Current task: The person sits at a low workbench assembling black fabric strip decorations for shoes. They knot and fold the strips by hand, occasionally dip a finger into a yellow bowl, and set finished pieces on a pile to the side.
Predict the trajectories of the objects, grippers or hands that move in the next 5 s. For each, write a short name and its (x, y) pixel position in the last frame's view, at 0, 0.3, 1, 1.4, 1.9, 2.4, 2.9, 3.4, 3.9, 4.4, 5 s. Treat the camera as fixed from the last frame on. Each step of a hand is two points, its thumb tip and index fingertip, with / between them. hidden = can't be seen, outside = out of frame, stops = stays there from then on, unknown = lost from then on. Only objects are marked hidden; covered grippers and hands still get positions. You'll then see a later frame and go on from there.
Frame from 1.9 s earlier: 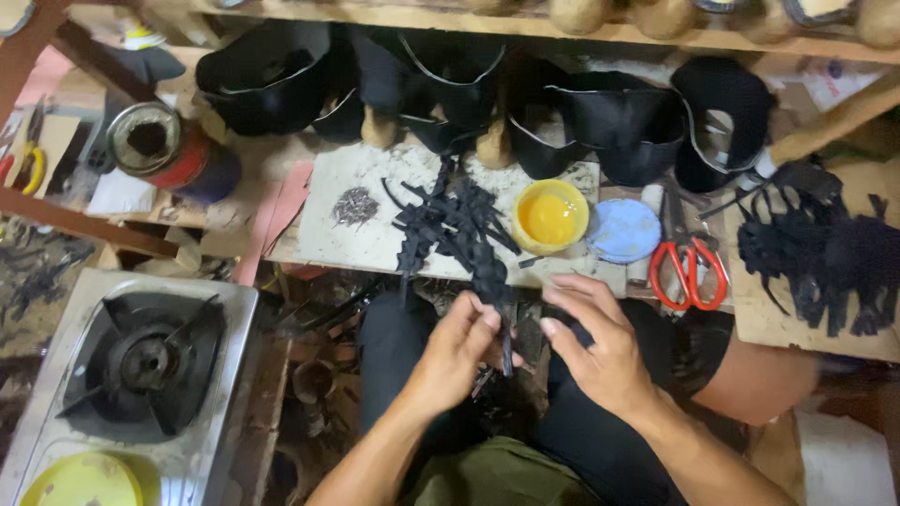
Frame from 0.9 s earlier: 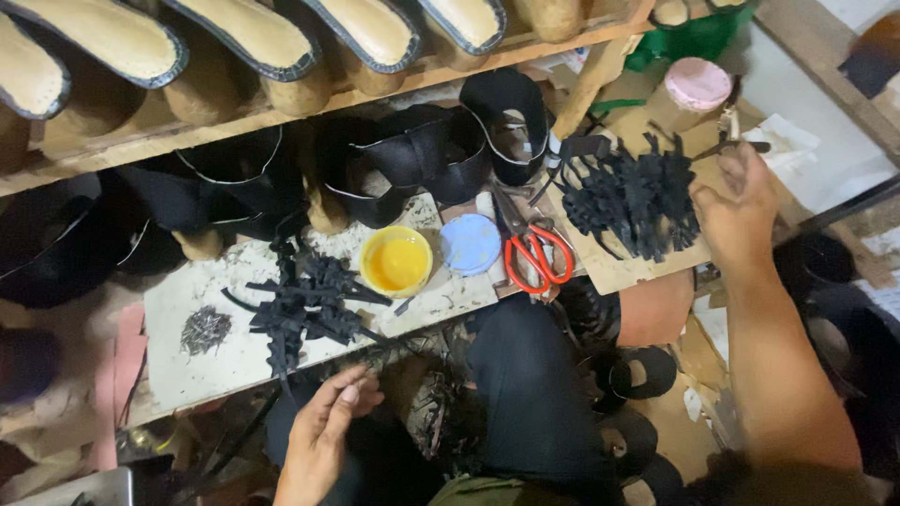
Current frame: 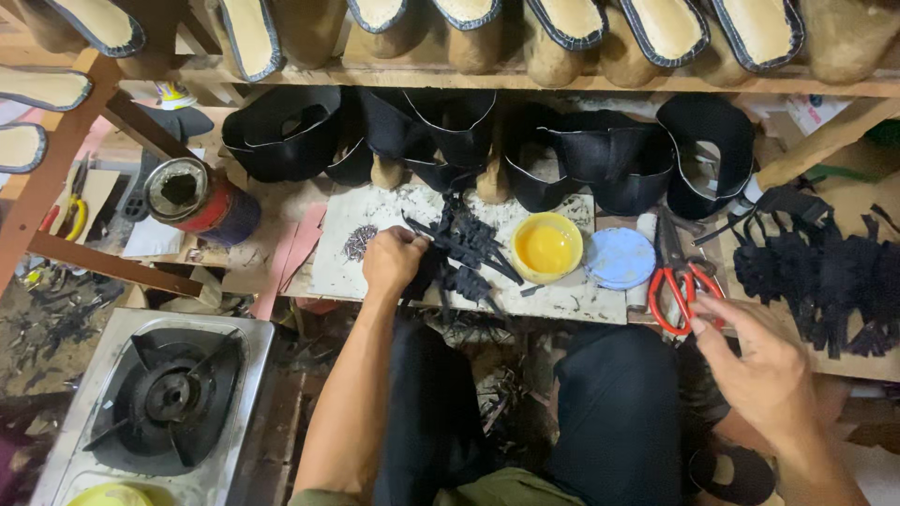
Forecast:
black knotted fabric strip: (420, 267) (414, 261) (463, 396) (487, 402) (490, 418) (494, 396) (515, 349) (489, 308) (492, 308) (481, 297) (654, 303)
left hand: (427, 237)/(414, 241) (400, 234)/(394, 229) (465, 356)/(469, 338) (492, 360)/(502, 332) (495, 376)/(506, 335) (495, 354)/(485, 316) (513, 389)/(518, 395) (498, 347)/(499, 360) (497, 340)/(500, 352) (498, 337)/(499, 352) (517, 379)/(524, 370)
right hand: (696, 324)/(703, 297) (651, 326)/(649, 298) (542, 286)/(558, 273) (524, 362)/(508, 325) (528, 354)/(503, 336) (512, 381)/(524, 308) (526, 348)/(546, 278) (533, 394)/(505, 370) (538, 391)/(509, 371) (547, 366)/(537, 344) (663, 324)/(683, 305)

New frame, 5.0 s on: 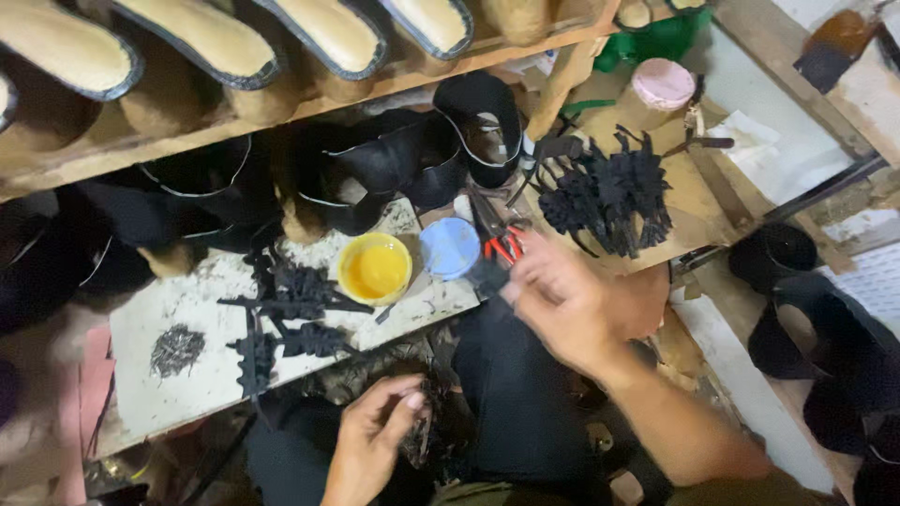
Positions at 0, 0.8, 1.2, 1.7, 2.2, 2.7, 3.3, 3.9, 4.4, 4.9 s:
black knotted fabric strip: (298, 297) (298, 297) (274, 274) (298, 355) (305, 354) (412, 388) (377, 446) (382, 452) (392, 463) (378, 491)
left hand: (414, 401)/(419, 387) (266, 291)/(250, 282) (260, 241)/(237, 225) (249, 346)/(260, 342) (284, 361)/(283, 353) (372, 397)/(357, 363) (364, 397)/(360, 387) (365, 399)/(368, 371) (377, 402)/(379, 364) (370, 439)/(374, 369)
right hand: (509, 290)/(515, 269) (557, 285)/(558, 253) (531, 325)/(522, 292) (446, 339)/(434, 310) (396, 373)/(382, 312) (405, 372)/(409, 282) (389, 306)/(384, 263) (393, 296)/(398, 271) (403, 385)/(365, 377) (401, 377)/(365, 382)

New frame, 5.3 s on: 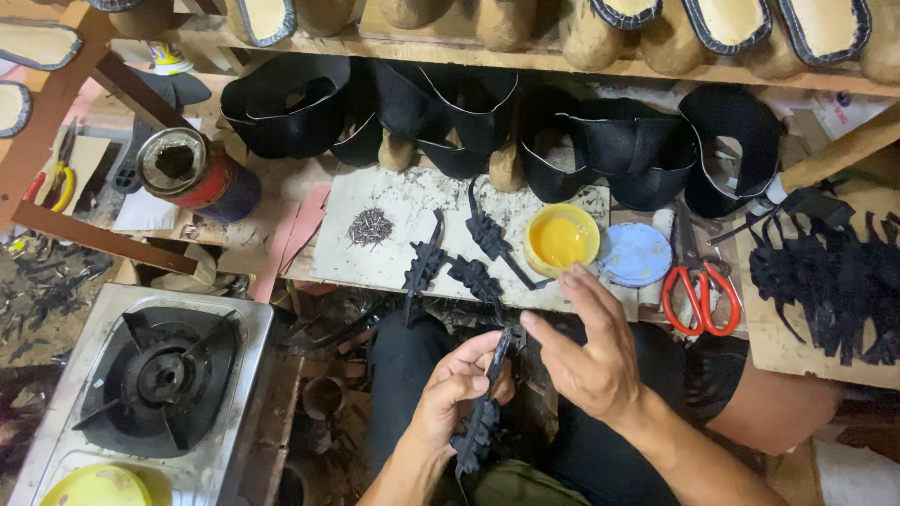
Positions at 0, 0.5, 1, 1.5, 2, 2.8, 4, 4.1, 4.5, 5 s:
black knotted fabric strip: (477, 432) (490, 373) (493, 321) (476, 290) (480, 289) (539, 327) hidden hidden hidden hidden
black knotted fabric strip: (423, 266) (423, 266) (423, 266) (423, 266) (423, 266) (423, 266) (427, 265) (427, 262) (429, 275) (457, 388)
left hand: (480, 384)/(509, 337) (488, 347)/(481, 307) (499, 363)/(498, 370) (481, 323)/(482, 331) (490, 321)/(493, 327) (530, 359)/(528, 361) (433, 237)/(424, 231) (438, 235)/(428, 230) (424, 250)/(421, 241) (445, 343)/(447, 323)
right hand: (545, 336)/(522, 317) (502, 389)/(516, 309) (521, 322)/(527, 268) (534, 351)/(525, 331) (537, 381)/(513, 356) (536, 341)/(548, 289) unknown

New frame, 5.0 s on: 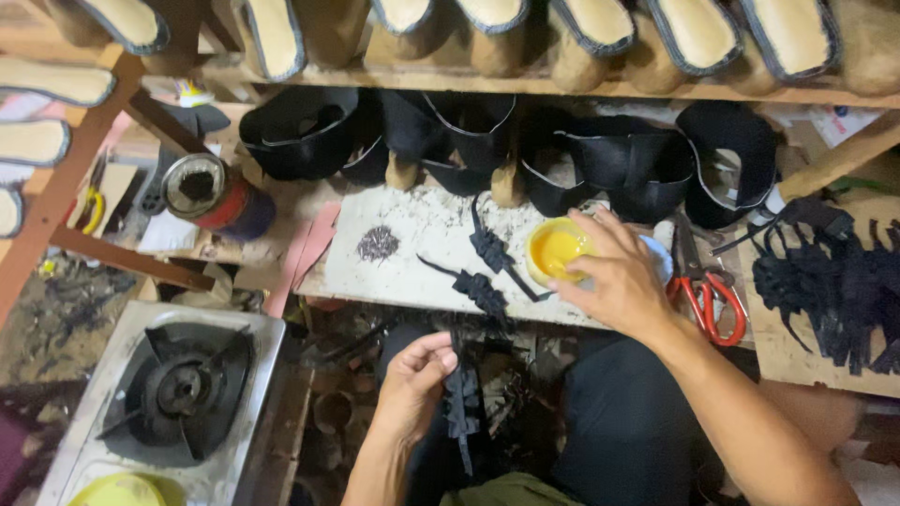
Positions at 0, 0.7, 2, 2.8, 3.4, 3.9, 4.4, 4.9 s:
black knotted fabric strip: (463, 401) (506, 415) (508, 351) (493, 311) stops
left hand: (451, 356)/(453, 338) (496, 372)/(502, 347) (514, 395)/(514, 400) (495, 340)/(506, 341) (494, 339)/(502, 348) (492, 333)/(500, 341) stops
right hand: (556, 290)/(573, 272) (532, 366)/(501, 353) (519, 356)/(524, 285) (535, 386)/(509, 361) (548, 388)/(514, 377) (544, 384)/(517, 375) (563, 338)/(553, 315) (535, 388)/(512, 358)

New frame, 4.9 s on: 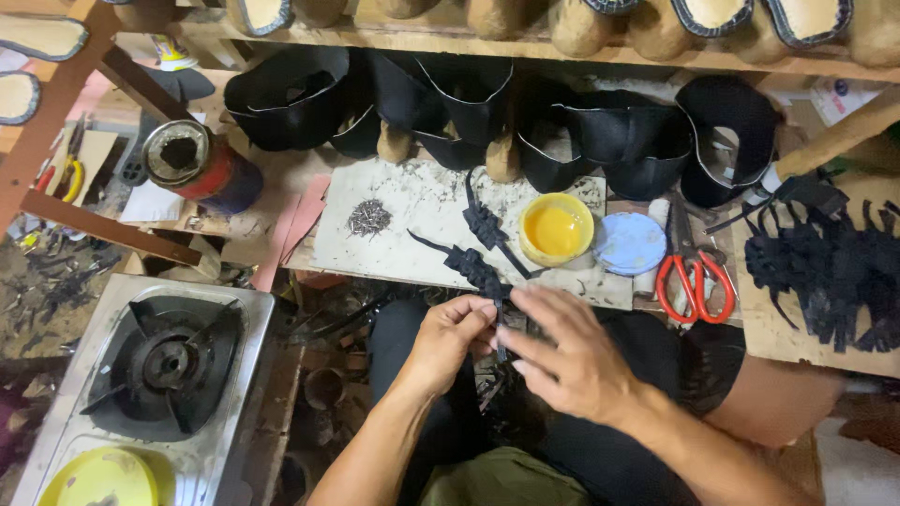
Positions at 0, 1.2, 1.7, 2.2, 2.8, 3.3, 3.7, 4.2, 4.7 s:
black knotted fabric strip: (487, 282) (896, 280) hidden hidden hidden hidden hidden hidden hidden
black knotted fabric strip: (465, 261) (465, 261) (469, 264) (471, 266) (429, 331) (461, 377) (492, 371) (504, 376) (503, 388)
left hand: (488, 309)/(497, 313) (602, 482)/(631, 461) (515, 319)/(529, 290) (443, 242)/(439, 240) (427, 293)/(416, 278) (463, 332)/(464, 320) (493, 320)/(499, 302) (499, 322)/(507, 304) (499, 342)/(519, 308)
right hand: (526, 363)/(504, 333) outside (750, 288)/(779, 249) (623, 319)/(622, 285) (539, 282)/(548, 231) (560, 271)/(577, 252) (524, 334)/(510, 295) (535, 326)/(512, 305) (539, 306)/(514, 291)

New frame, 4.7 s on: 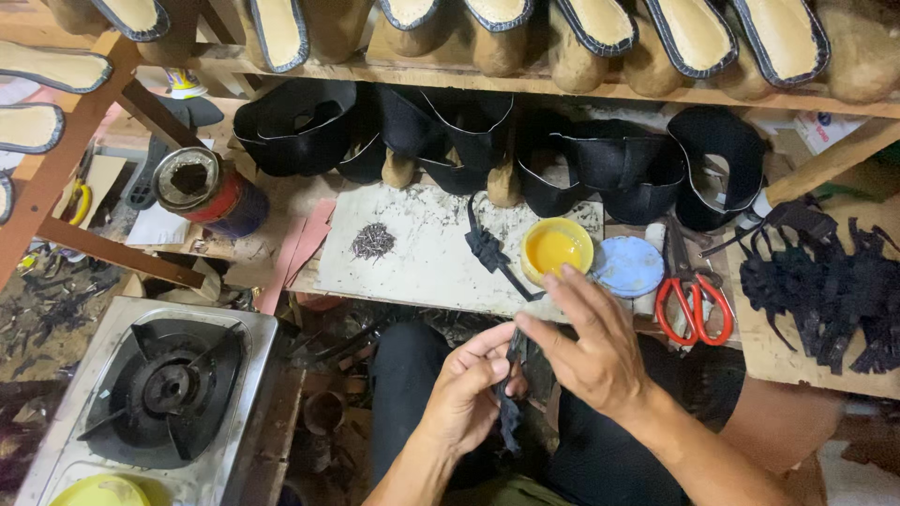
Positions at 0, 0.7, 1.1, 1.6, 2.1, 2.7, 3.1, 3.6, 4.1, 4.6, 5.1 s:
black knotted fabric strip: (508, 412) (510, 372) (486, 352) (506, 332) (466, 294) (477, 294) (474, 293) (472, 287) (489, 284) (481, 281) (485, 288)
left hand: (503, 365)/(522, 331) (500, 358)/(500, 336) (474, 323)/(470, 301) (509, 377)/(506, 381) (476, 326)/(477, 332) (487, 325)/(489, 331) (483, 322)/(486, 324) (485, 320)/(486, 324) (500, 317)/(501, 320) stops
right hand: (542, 329)/(518, 314) (522, 353)/(537, 280) (510, 384)/(512, 298) (512, 351)/(523, 280) (541, 331)/(543, 314) (541, 379)/(516, 363) (538, 298)/(551, 252) (553, 289)/(567, 268) (542, 356)/(513, 340) (551, 371)/(522, 361) (553, 344)/(544, 322)

